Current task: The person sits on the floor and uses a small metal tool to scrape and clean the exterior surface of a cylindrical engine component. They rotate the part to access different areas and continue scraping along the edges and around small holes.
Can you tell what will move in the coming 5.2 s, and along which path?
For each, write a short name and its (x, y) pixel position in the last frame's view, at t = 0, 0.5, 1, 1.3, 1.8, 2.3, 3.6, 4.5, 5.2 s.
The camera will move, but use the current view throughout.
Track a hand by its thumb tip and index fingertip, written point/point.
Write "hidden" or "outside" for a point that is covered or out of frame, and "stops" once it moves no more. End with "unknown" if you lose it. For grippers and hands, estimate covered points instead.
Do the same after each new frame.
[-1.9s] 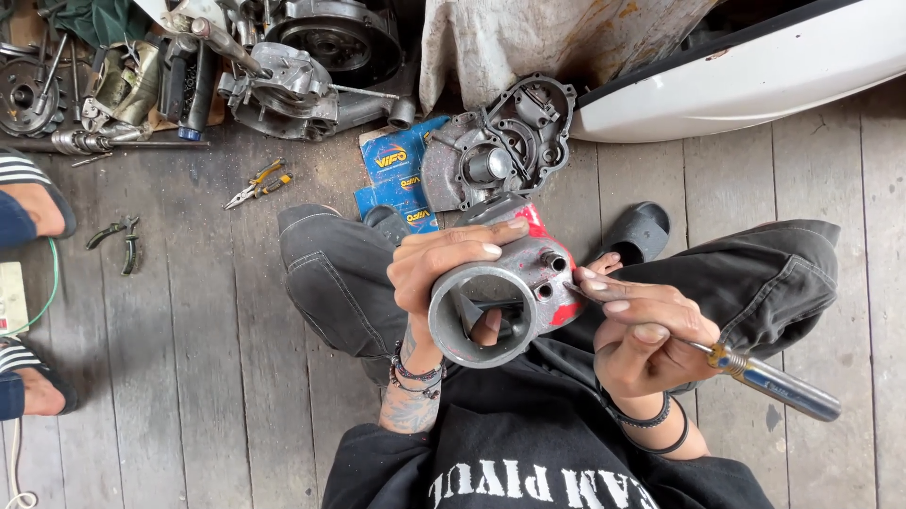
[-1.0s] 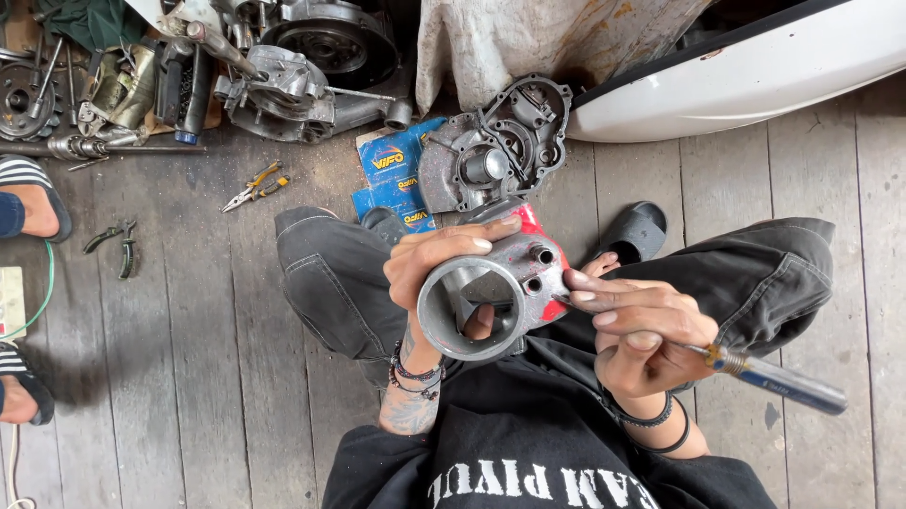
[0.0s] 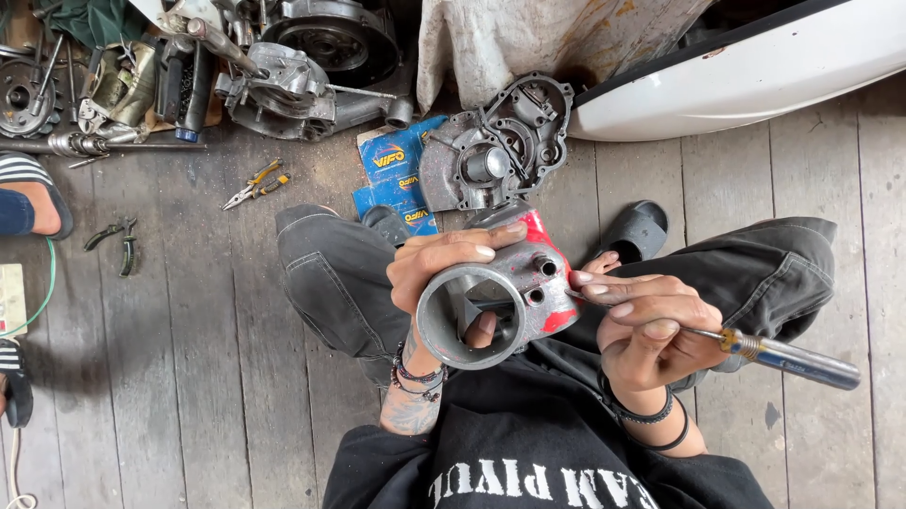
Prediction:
red and silver metal engine housing: (507, 287) (511, 291) (515, 285) (515, 281) (513, 276) (522, 257) (535, 274) (565, 105) (587, 88)
screwdriver with blue and amber handle: (719, 336) (726, 336) (698, 352) (705, 329) (703, 317) (699, 271) (837, 317) (672, 139) (683, 88)
left hand: (505, 314)/(489, 260) (506, 323)/(496, 264) (516, 319)/(494, 268) (517, 317)/(495, 262) (510, 308)/(491, 259) (527, 290)/(509, 239) (517, 310)/(507, 238) (536, 61)/outside (513, 75)/outside
right hand: (662, 327)/(614, 312) (676, 331)/(621, 315) (637, 320)/(604, 298) (649, 308)/(609, 290) (658, 313)/(605, 298) (650, 247)/(617, 252) (788, 274)/(778, 244) (588, 157)/(600, 55) (622, 90)/(624, 51)

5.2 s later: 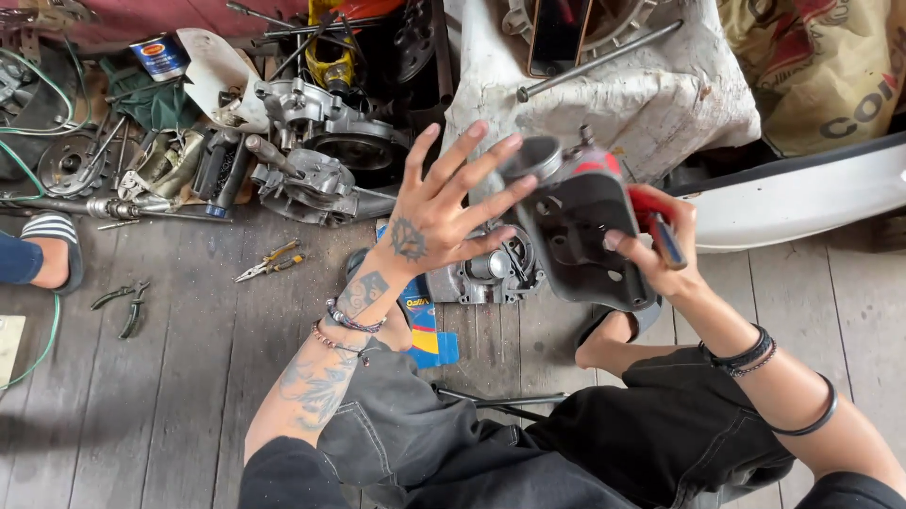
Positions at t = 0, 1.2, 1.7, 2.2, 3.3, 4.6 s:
red and silver metal engine housing: (580, 226) (617, 144) (534, 208) (545, 188) (490, 191) (510, 243)
screwdriver with blue and amber handle: (662, 238) (681, 178) (598, 217) (611, 198) (558, 199) (606, 237)
left hand: (518, 230)/(536, 176) (620, 376)/(650, 385) unknown
right hand: (610, 234)/(612, 200) (638, 156)/(661, 154) (555, 210)/(575, 192) (572, 193)/(568, 196) (522, 198)/(531, 184) (568, 303)/(559, 195)

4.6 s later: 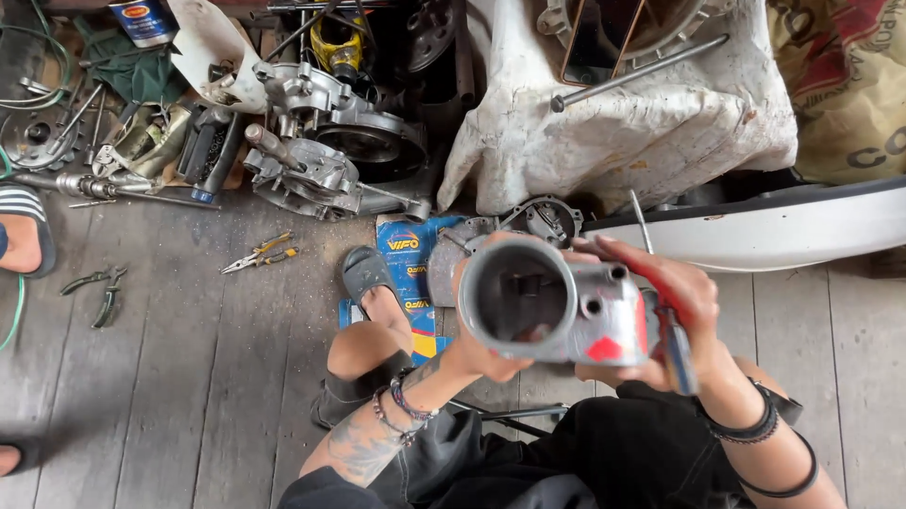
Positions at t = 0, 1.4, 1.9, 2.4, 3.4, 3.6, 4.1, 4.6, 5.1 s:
red and silver metal engine housing: (555, 301) (627, 235) (643, 294) (579, 261) (559, 268) (555, 272) (567, 281) (561, 280) (564, 268)
screwdriver with blue and amber handle: (665, 304) (836, 338) (854, 326) (810, 397) (673, 430) (668, 445) (665, 444) (660, 455) (663, 430)
left hand: (561, 328)/(554, 258) (657, 293)/(596, 206) (660, 388)/(655, 216) (582, 295)/(574, 254) (561, 266)/(577, 272) (555, 269)/(572, 276) (574, 303)/(583, 280) (575, 320)/(576, 281) (575, 310)/(582, 260)
right hand: (619, 377)/(607, 243) (807, 314)/(754, 281) (803, 328)/(777, 308) (794, 379)/(774, 321) (656, 391)/(651, 391) (645, 407)/(652, 399) (645, 414)/(678, 418) (631, 424)/(650, 404) (647, 376)/(653, 376)

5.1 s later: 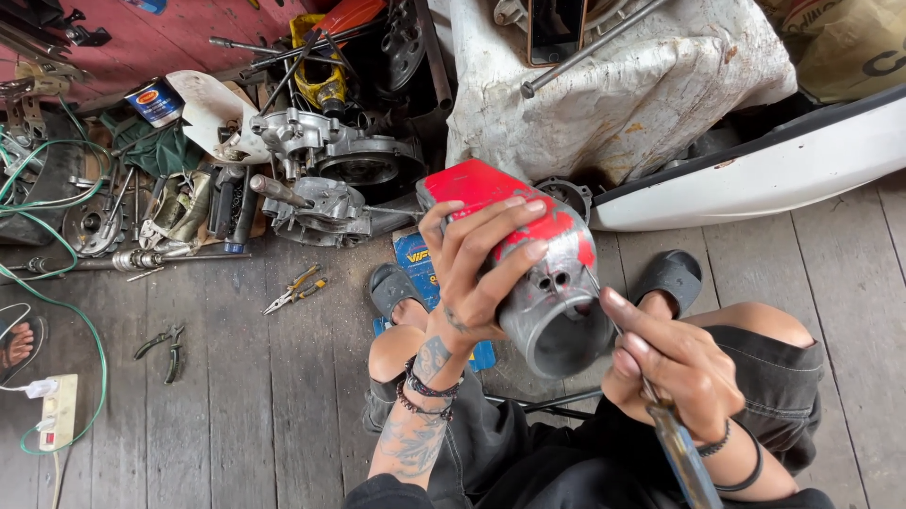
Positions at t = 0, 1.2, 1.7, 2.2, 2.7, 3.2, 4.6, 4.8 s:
red and silver metal engine housing: (521, 257) (510, 247) (514, 242) (519, 255) (511, 257) (516, 255) (538, 292) (529, 286)
screwdriver with blue and amber handle: (651, 396) (627, 346) (649, 305) (664, 352) (640, 371) (639, 368) (680, 422) (674, 433)
left hand: (540, 296)/(537, 246) (553, 285)/(530, 221) (562, 273)/(536, 221) (545, 283)/(513, 233) (531, 284)/(511, 239) (547, 288)/(520, 232) (529, 307)/(530, 261) (548, 332)/(525, 265)
right hand: (626, 346)/(636, 344) (600, 306)/(601, 304) (603, 261)/(598, 269) (619, 324)/(617, 305) (608, 351)/(588, 311) (610, 332)/(587, 307) (657, 373)/(630, 363) (654, 396)/(627, 381)

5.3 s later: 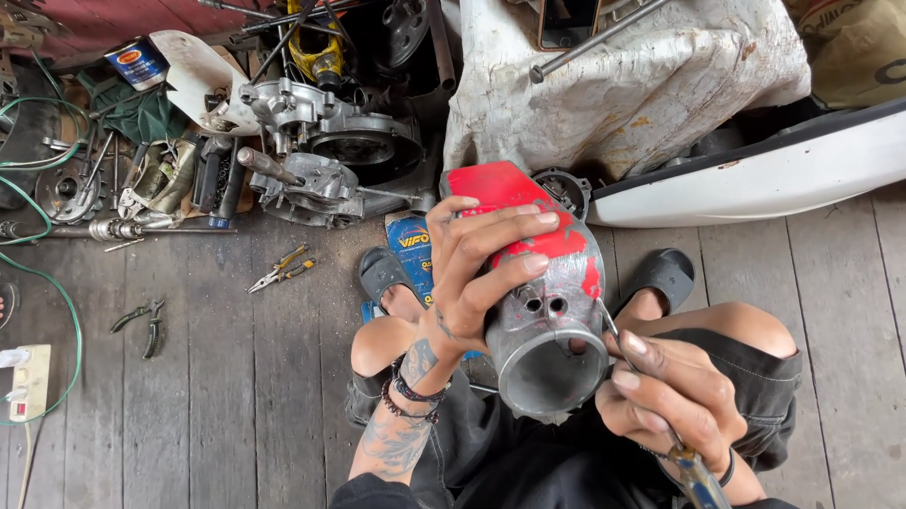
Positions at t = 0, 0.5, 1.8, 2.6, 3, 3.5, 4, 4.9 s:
red and silver metal engine housing: (535, 283) (554, 279) (544, 267) (547, 272) (542, 267) (522, 271) (510, 291) outside
screwdriver with blue and amber handle: (671, 436) (654, 404) (658, 379) (672, 386) (666, 384) (775, 277) (680, 374) outside
left hand: (536, 314)/(537, 263) (553, 308)/(549, 248) (582, 323)/(540, 222) (589, 323)/(545, 222) (568, 306)/(544, 234) (528, 301)/(517, 240) (517, 312)/(509, 249) outside
right hand: (658, 401)/(630, 378) (640, 360)/(610, 343) (624, 346)/(602, 324) (641, 351)/(617, 330) (634, 345)/(612, 325) (739, 248)/(688, 245) (659, 355)/(623, 293) outside

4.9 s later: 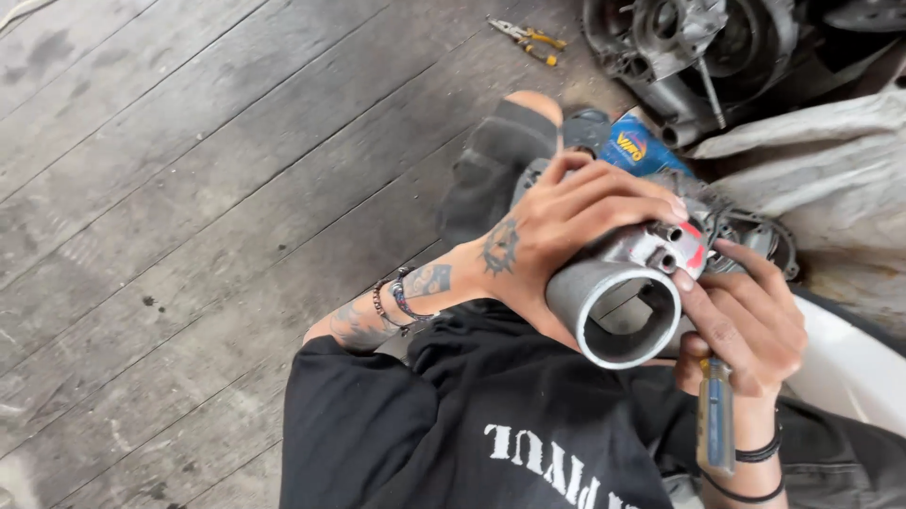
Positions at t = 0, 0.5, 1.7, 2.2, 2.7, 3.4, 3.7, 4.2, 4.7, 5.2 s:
red and silver metal engine housing: (634, 269) (501, 300) (413, 322) (394, 414) (323, 473) outside outside (270, 500) (308, 498) (420, 427)
screwdriver with blue and amber handle: (713, 375) (631, 342) hidden outside outside outside outside outside outside outside
left hand: (624, 346)/(668, 218) (510, 373)/(513, 244) (395, 408)/(407, 245) (399, 465)/(389, 432) outside/(318, 480) outside outside outside outside (416, 475)/(423, 430)
right hand: (694, 337)/(667, 278) (614, 320)/(590, 254) unknown

